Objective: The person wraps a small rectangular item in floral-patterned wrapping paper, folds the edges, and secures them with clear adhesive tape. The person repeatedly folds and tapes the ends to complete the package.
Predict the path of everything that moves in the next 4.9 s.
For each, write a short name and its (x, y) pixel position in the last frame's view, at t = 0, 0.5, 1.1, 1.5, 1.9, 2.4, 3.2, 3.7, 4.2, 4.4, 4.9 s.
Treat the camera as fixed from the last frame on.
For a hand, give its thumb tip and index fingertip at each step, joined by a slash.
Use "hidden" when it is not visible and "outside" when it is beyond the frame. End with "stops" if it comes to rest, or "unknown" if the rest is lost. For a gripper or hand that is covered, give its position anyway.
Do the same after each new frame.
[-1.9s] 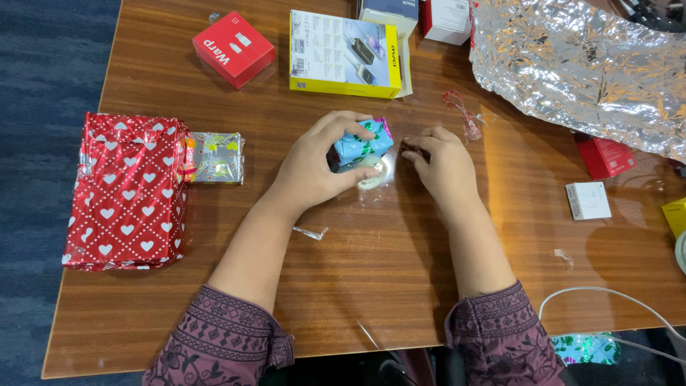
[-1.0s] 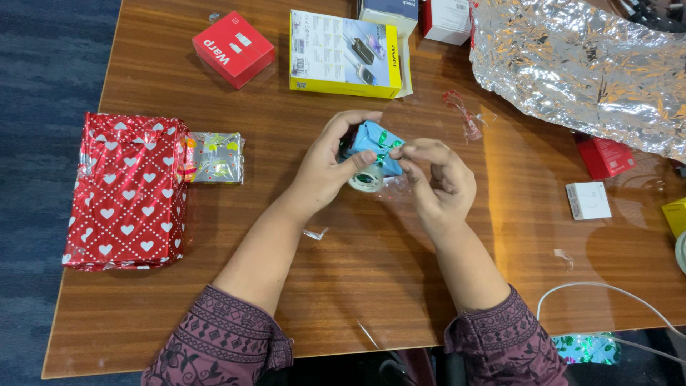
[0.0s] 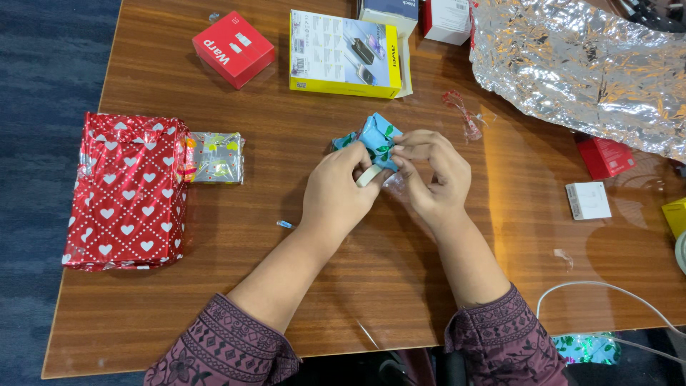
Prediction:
box wrapped in blue floral paper: (375, 142) (375, 139) (374, 133) (372, 146) (371, 152) (372, 152) (341, 102) (354, 116) (312, 100) (335, 106) (359, 108)
small roll of clear tape: (367, 175) (366, 176) (368, 176) (313, 158) (305, 159) stops
crumpled scrap of clear tape: hidden hidden hidden hidden hidden hidden (416, 113) (432, 129) (428, 141) (412, 122) (408, 129)
small dark screw: hidden hidden hidden hidden hidden hidden hidden hidden (388, 160) (388, 160) (368, 160)
left hand: (387, 174)/(364, 170) (386, 175)/(363, 171) (388, 180)/(368, 170) (332, 174)/(313, 146) (379, 182)/(390, 136) (372, 169)/(383, 143) (319, 108)/(294, 66) (320, 112)/(313, 81) (280, 100)/(267, 80) (302, 109)/(285, 88) (342, 142)/(309, 92)
right hand: (396, 158)/(401, 153) (396, 162)/(390, 159) (391, 153)/(394, 151) (416, 152)/(424, 145) (414, 164)/(421, 155) (419, 131)/(424, 128) (396, 149)/(397, 138) (434, 160)/(455, 123) (442, 131)/(446, 126) (412, 137)/(417, 131) (399, 144)/(404, 140)

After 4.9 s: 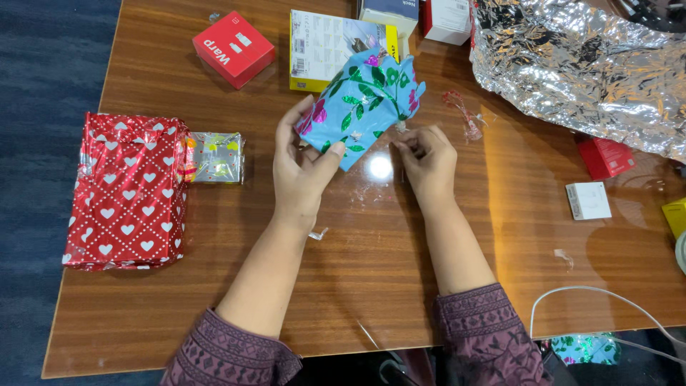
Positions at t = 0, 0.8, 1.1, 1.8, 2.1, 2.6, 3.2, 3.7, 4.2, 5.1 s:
box wrapped in blue floral paper: (359, 107) (306, 100) (309, 97) (389, 180) (384, 174) (380, 172) (380, 172) (382, 153) (391, 150) (372, 158)
small dark screw: (368, 159) (334, 159) (331, 159) hidden hidden hidden hidden hidden hidden hidden
left hand: (342, 142)/(308, 92) (283, 138)/(252, 97) (288, 139)/(259, 105) (375, 201)/(376, 149) (357, 185)/(375, 147) (349, 183)/(367, 146) (373, 208)/(364, 147) (373, 201)/(350, 133) (369, 171)/(342, 128) (356, 185)/(361, 153)
right hand: (399, 144)/(404, 140) (342, 166)/(339, 157) (354, 152)/(349, 145) (396, 214)/(459, 177) (401, 200)/(417, 192) (381, 217)/(414, 208) (427, 200)/(436, 175) (462, 185)/(490, 186) (383, 185)/(425, 161) (384, 183)/(398, 155)

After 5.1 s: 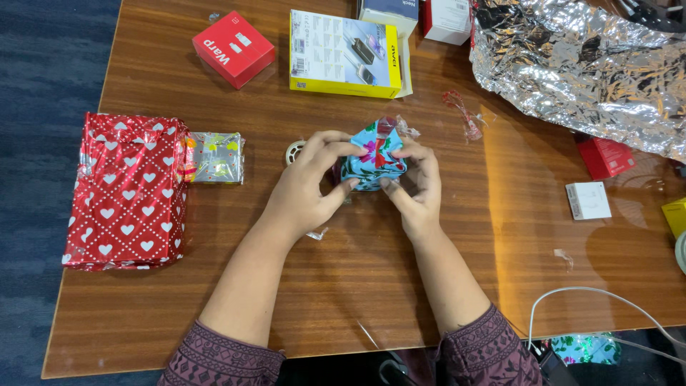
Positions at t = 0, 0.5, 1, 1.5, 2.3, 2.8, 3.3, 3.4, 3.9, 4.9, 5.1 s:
box wrapped in blue floral paper: (372, 158) (371, 161) (370, 162) (369, 163) (368, 171) (368, 171) (368, 171) (368, 172) (368, 175) (367, 183) (367, 183)
left hand: (356, 184)/(361, 152) (368, 184)/(359, 161) (364, 177)/(352, 160) (365, 174)/(357, 166) (359, 172)/(355, 167) (360, 174)/(362, 152) (359, 174)/(361, 152) (358, 175)/(360, 154) (366, 179)/(360, 142) (362, 178)/(362, 168) (361, 179)/(362, 168)
right hand: (384, 182)/(398, 154) (393, 172)/(400, 170) (394, 172)/(399, 172) (393, 173)/(397, 171) (386, 176)/(387, 167) (386, 179)/(393, 152) (387, 177)/(387, 163) (388, 178)/(386, 161) (387, 181)/(389, 147) (379, 191)/(374, 177) (368, 203)/(371, 176)

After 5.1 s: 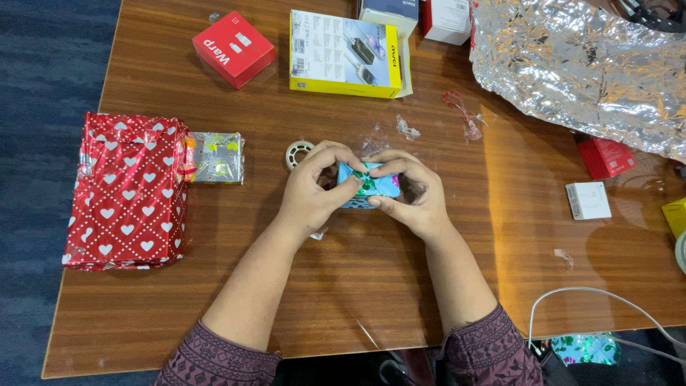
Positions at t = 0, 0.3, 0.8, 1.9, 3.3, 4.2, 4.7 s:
box wrapped in blue floral paper: (368, 183) (369, 183) (369, 178) (383, 160) (380, 166) stops
small roll of clear tape: (299, 154) (299, 154) hidden (349, 159) (365, 169) (365, 169) (373, 169)
left hand: (362, 179)/(363, 168) (358, 200)/(356, 178) (354, 195)/(356, 173) (340, 173)/(348, 145) (349, 189)/(372, 159) (352, 186)/(372, 162) (350, 196)/(378, 162)
right hand: (368, 203)/(372, 177) (373, 201)/(378, 184) (373, 193)/(378, 181) (370, 180)/(378, 168) (362, 187)/(376, 180) stops

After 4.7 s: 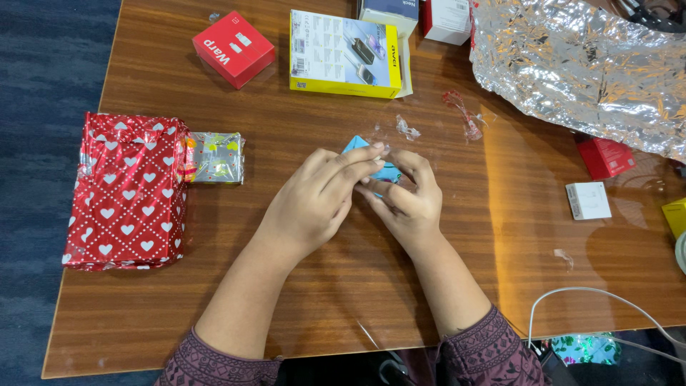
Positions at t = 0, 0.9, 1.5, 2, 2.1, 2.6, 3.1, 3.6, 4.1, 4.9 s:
box wrapped in blue floral paper: (375, 163) (373, 168) (374, 166) (371, 165) (371, 164) (370, 164) (365, 158) (364, 162) (366, 167) (367, 177)
small roll of clear tape: (371, 168) (358, 172) (358, 172) (337, 163) (321, 152) (310, 161) stops
left hand: (348, 196)/(377, 161) (346, 188)/(358, 167) (345, 187)/(357, 168) (342, 187)/(335, 147) (332, 178)/(316, 132) (345, 182)/(315, 142) (357, 175)/(349, 151) (353, 175)/(345, 168) (355, 176)/(345, 173) (353, 179)/(356, 163)
right hand: (360, 189)/(373, 184) (359, 188)/(383, 165) (361, 184)/(383, 160) (361, 186)/(380, 167) (364, 184)/(394, 158) (368, 184)/(411, 159) (370, 181)/(397, 161) (382, 178)/(388, 172) (384, 173)/(388, 169) (386, 178)/(382, 161)

